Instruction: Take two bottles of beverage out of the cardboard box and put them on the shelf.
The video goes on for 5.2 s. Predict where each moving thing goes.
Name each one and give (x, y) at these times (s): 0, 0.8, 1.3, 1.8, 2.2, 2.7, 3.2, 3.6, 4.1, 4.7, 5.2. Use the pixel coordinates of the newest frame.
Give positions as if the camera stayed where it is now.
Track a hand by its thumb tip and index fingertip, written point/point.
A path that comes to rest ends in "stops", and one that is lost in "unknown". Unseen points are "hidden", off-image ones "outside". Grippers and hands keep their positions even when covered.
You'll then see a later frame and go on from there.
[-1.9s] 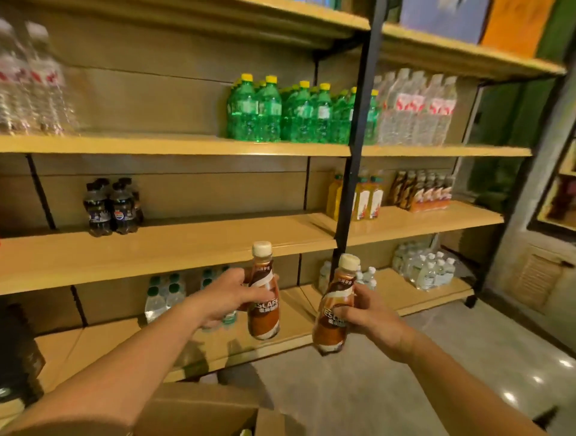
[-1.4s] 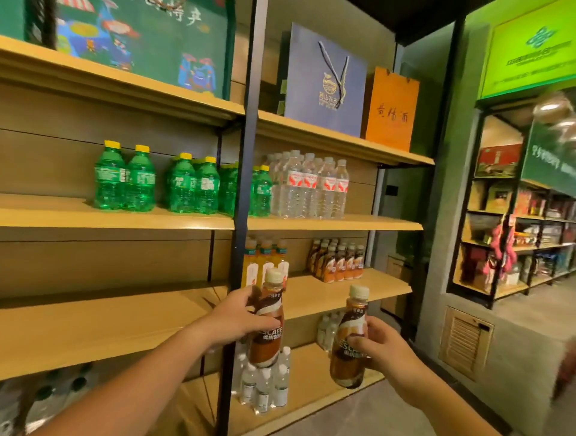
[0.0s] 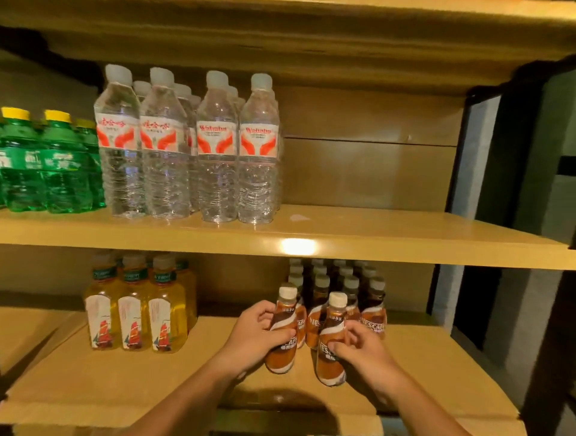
brown Nescafe coffee bottle: (333, 339) (323, 331) stops
left hand: (294, 336)/(286, 318) (300, 336)/(287, 317) (301, 337)/(290, 317) (306, 353)/(284, 313) (292, 402)/(273, 319) outside/(182, 385) outside unknown
right hand: (326, 349)/(327, 330) (323, 343)/(327, 323) (330, 342)/(327, 324) (331, 341)/(334, 312) (319, 378)/(333, 325) outside/(273, 393) outside unknown

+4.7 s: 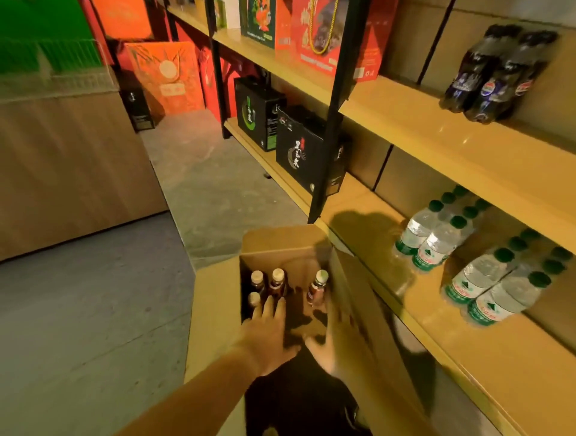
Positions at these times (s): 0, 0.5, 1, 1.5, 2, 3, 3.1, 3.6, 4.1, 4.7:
brown Nescafe coffee bottle: (277, 284) (277, 284) (276, 285) (283, 277) (284, 241) hidden hidden hidden hidden hidden
brown Nescafe coffee bottle: (317, 289) (318, 289) (306, 284) (313, 271) (357, 257) hidden hidden hidden hidden hidden
left hand: (300, 341)/(282, 293) (293, 305)/(264, 278) (285, 296)/(269, 283) (294, 292)/(280, 271) (288, 277)/(286, 237) unknown
right hand: (301, 333)/(331, 294) (304, 295)/(327, 282) (299, 286)/(309, 277) (305, 275)/(312, 260) (349, 259)/(358, 243) unknown

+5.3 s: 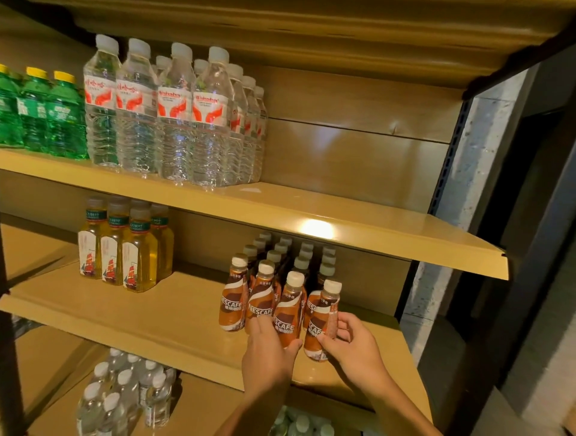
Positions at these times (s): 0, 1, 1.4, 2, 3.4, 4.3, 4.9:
left hand: (298, 334)/(274, 318) (300, 343)/(280, 323) (289, 333)/(276, 317) (284, 352)/(271, 317) outside outside outside
right hand: (320, 341)/(326, 319) (319, 333)/(321, 309) (318, 334)/(322, 315) (313, 344)/(339, 309) outside outside outside

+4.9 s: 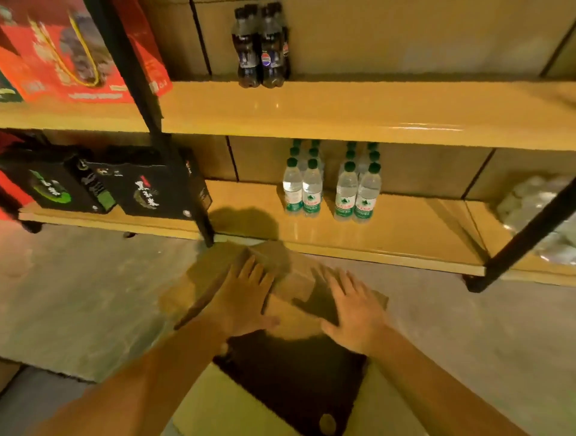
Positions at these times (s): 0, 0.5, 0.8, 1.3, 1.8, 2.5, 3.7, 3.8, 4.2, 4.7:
brown Nescafe coffee bottle: (328, 424) (328, 424) (328, 424) (328, 424) (328, 424) (352, 339) (308, 283) (317, 301) hidden hidden
brown Nescafe coffee bottle: hidden hidden hidden (323, 420) (323, 420) (331, 425) outside outside hidden hidden
left hand: (283, 314)/(275, 259) (281, 326)/(306, 277) (285, 336)/(325, 301) (288, 343)/(332, 324) (313, 345)/(355, 322) (341, 348)/(357, 342) (339, 315)/(369, 286) (355, 334)/(395, 293) outside unknown
right hand: (315, 314)/(327, 263) (297, 345)/(338, 317) (292, 354)/(344, 348) (279, 340)/(320, 370) (310, 366)/(305, 427) (320, 403)/(324, 418) (342, 411)/outside outside unknown

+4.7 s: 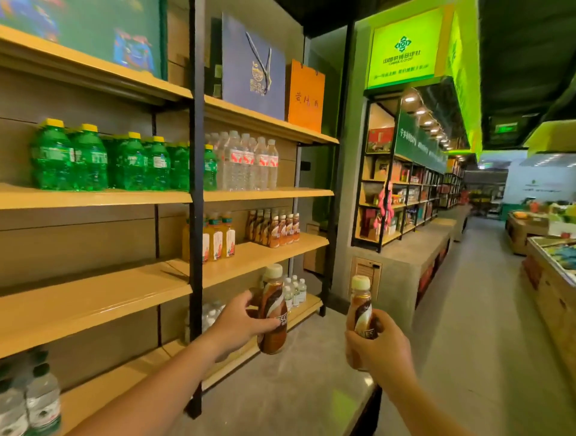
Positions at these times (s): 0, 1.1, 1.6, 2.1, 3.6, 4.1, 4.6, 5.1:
brown Nescafe coffee bottle: (272, 309) (297, 232) (284, 232) (280, 233) (285, 232) (285, 232) (285, 232) hidden
brown Nescafe coffee bottle: (360, 322) (327, 230) (302, 225) (291, 230) (292, 230) (292, 230) (292, 230) hidden
left hand: (281, 321)/(272, 301) (301, 238)/(295, 227) (288, 235)/(282, 228) (283, 237)/(274, 232) (291, 241)/(273, 230) (298, 254)/(281, 229) (311, 288)/(288, 259) (277, 366)/(232, 327)
right hand: (346, 333)/(359, 315) (322, 237)/(327, 230) (298, 231)/(300, 226) (289, 236)/(290, 227) (296, 242)/(294, 226) (308, 245)/(304, 221) (316, 269)/(306, 243) (284, 334)/(259, 294)

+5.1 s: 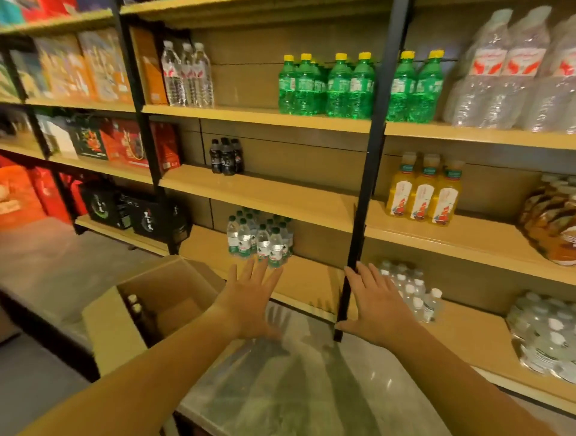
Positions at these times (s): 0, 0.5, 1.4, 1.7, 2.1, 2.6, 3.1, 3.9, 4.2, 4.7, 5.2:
brown Nescafe coffee bottle: (142, 319) (142, 319) (142, 319) (142, 319) (137, 322) (140, 331) (144, 324) (130, 231) (149, 178) (269, 146) (553, 201)
brown Nescafe coffee bottle: (134, 302) (134, 302) (134, 302) (134, 302) (134, 302) (129, 305) (140, 291) (166, 205) (190, 174) (335, 162) outside
left hand: (287, 332)/(280, 262) (151, 302)/(140, 253) (169, 316)/(129, 319) (160, 315)/(129, 315) (149, 314)/(123, 319) (150, 324)/(133, 331) (152, 318)/(138, 319) (137, 227)/(130, 223) (154, 170)/(155, 165) (269, 135)/(275, 136) (571, 198)/outside
right hand: (331, 320)/(346, 262) (178, 283)/(199, 260) (155, 300)/(148, 283) (145, 312)/(135, 301) (142, 317)/(135, 311) (135, 317)/(124, 310) (140, 308)/(131, 302) (169, 217)/(163, 206) (189, 176)/(189, 168) (329, 157)/(335, 146) outside

